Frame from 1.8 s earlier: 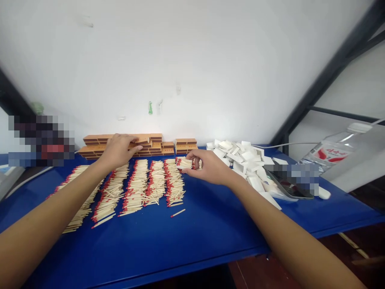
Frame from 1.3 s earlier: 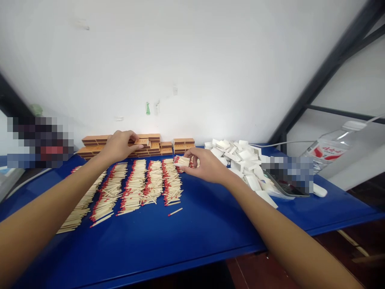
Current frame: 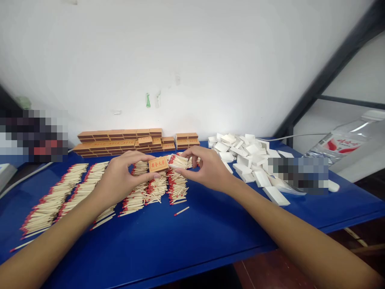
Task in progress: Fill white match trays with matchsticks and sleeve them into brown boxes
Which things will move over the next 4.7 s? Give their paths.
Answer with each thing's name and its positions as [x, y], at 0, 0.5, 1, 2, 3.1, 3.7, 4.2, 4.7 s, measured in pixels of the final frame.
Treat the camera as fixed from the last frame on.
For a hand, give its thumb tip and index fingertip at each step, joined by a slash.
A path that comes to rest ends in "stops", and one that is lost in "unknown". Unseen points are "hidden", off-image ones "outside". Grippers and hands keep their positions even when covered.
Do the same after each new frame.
brown matchbox sleeve: [158, 165] [159, 167] [160, 169] [161, 168] [163, 169] [192, 140] stops
left hand: [161, 175]/[155, 160] [159, 177]/[157, 161] [162, 178]/[156, 162] [166, 178]/[159, 165] [167, 178]/[165, 170] [155, 173]/[158, 166] stops
right hand: [178, 170]/[183, 160] [178, 176]/[182, 165] [175, 178]/[173, 163] [167, 181]/[166, 153] [175, 174]/[162, 167] [197, 141]/[194, 143] [197, 152]/[199, 155] [205, 174]/[209, 174]

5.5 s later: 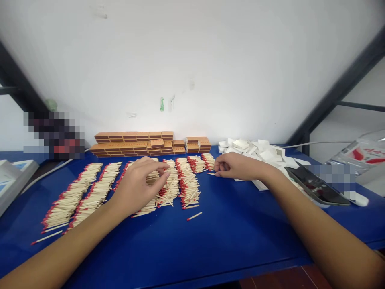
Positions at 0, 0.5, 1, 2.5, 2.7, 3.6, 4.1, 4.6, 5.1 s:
white match tray: hidden [237, 174] [214, 170] [175, 177] [182, 181] [176, 174] [182, 184] [175, 171] [176, 174]
red-tipped matchstick: [194, 216] [194, 216] [194, 216] [194, 216] [194, 216] [194, 216] [194, 216] [187, 207] [190, 210]
red-tipped matchstick: hidden hidden hidden [201, 202] [201, 202] [199, 206] [187, 185] hidden hidden
left hand: [167, 173]/[171, 169] [169, 174]/[172, 173] [176, 181]/[176, 175] [175, 183]/[177, 167] [181, 188]/[182, 171] [177, 179]/[173, 164] [184, 191]/[184, 173] [176, 176]/[171, 159] [176, 180]/[174, 163]
right hand: [217, 174]/[220, 175] [231, 177]/[235, 167] [212, 167]/[209, 165] [197, 184]/[199, 185] [197, 178]/[197, 180] [208, 206]/[212, 208] [194, 184]/[196, 188] [200, 206]/[199, 211] [205, 209]/[206, 212]

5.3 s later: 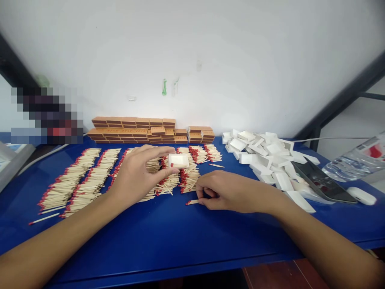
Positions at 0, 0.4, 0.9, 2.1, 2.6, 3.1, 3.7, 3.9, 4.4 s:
white match tray: [179, 161] [180, 163] [179, 163] [181, 166] [185, 170] [188, 175] [178, 160] [179, 159] [181, 165]
red-tipped matchstick: [192, 202] [193, 203] [191, 203] [191, 205] [192, 171] hidden hidden hidden hidden
left hand: [177, 169]/[175, 151] [178, 171]/[177, 152] [176, 172]/[177, 152] [178, 174]/[179, 154] [183, 179]/[183, 159] [187, 184]/[188, 163] [178, 166]/[173, 149] [179, 167]/[175, 149] [182, 172]/[179, 155]
right hand: [207, 202]/[208, 204] [208, 205]/[208, 206] [210, 207]/[206, 206] [204, 210]/[204, 210] [204, 176]/[204, 176] [197, 175]/[199, 176] [200, 187]/[198, 184] [200, 184]/[201, 182] [204, 166]/[206, 168]

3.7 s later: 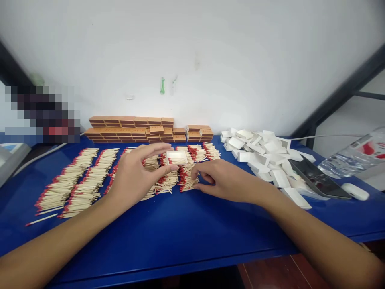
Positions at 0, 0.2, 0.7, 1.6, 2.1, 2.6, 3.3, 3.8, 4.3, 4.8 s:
white match tray: [177, 158] [178, 158] [180, 164] [178, 160] [186, 173] [177, 158] [181, 167] [181, 161] stops
red-tipped matchstick: hidden hidden [198, 190] [199, 192] [188, 173] hidden hidden hidden hidden hidden
red-tipped matchstick: hidden hidden [191, 194] [191, 194] [191, 194] [190, 194] [193, 172] hidden hidden hidden
left hand: [176, 165]/[172, 148] [177, 166]/[173, 148] [181, 171]/[178, 153] [179, 166]/[174, 151] [188, 180]/[186, 161] [178, 165]/[173, 149] [183, 175]/[179, 157] [183, 169]/[178, 151] [179, 166]/[174, 151] [180, 168]/[175, 152]
right hand: [199, 186]/[197, 183] [199, 182]/[199, 181] [202, 165]/[205, 166] [204, 192]/[207, 192] [192, 172]/[196, 174] [199, 192]/[194, 195] [201, 176]/[203, 178] [199, 166]/[201, 169] [193, 191]/[191, 193] [194, 191]/[192, 195]

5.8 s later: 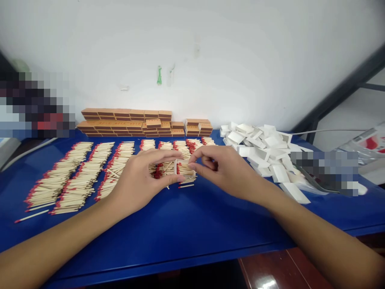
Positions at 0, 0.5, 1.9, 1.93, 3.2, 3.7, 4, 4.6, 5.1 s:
white match tray: [183, 168] [175, 154] [174, 154] [174, 153] [175, 159] stops
left hand: [184, 175]/[182, 155] [176, 160]/[171, 144] [175, 160]/[171, 144] [175, 160]/[170, 144] [177, 165]/[172, 148] [177, 165]/[172, 148] [176, 168]/[172, 150] stops
right hand: [193, 165]/[195, 169] [193, 186]/[188, 187] [193, 181]/[191, 183] [193, 182]/[190, 184] [197, 171]/[198, 174] [197, 171]/[200, 174] [199, 171]/[200, 173] [197, 175]/[201, 177] [200, 172]/[203, 174]

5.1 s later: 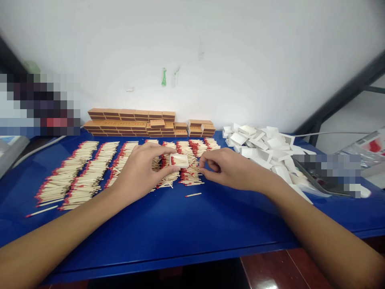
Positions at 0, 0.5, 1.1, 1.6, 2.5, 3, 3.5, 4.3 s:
white match tray: [179, 161] [183, 165] [186, 173] [179, 157] [180, 158] [180, 159] stops
left hand: [181, 167]/[176, 152] [182, 171]/[182, 156] [189, 181]/[189, 163] [180, 164]/[175, 149] [181, 165]/[176, 149] [182, 165]/[177, 149] [182, 166]/[176, 150] [184, 168]/[179, 152]
right hand: [204, 172]/[206, 174] [204, 168]/[203, 169] [196, 172]/[193, 173] [198, 195]/[203, 196] [201, 183]/[205, 186] [202, 188]/[207, 190] [204, 189]/[206, 193] [200, 193]/[205, 195]

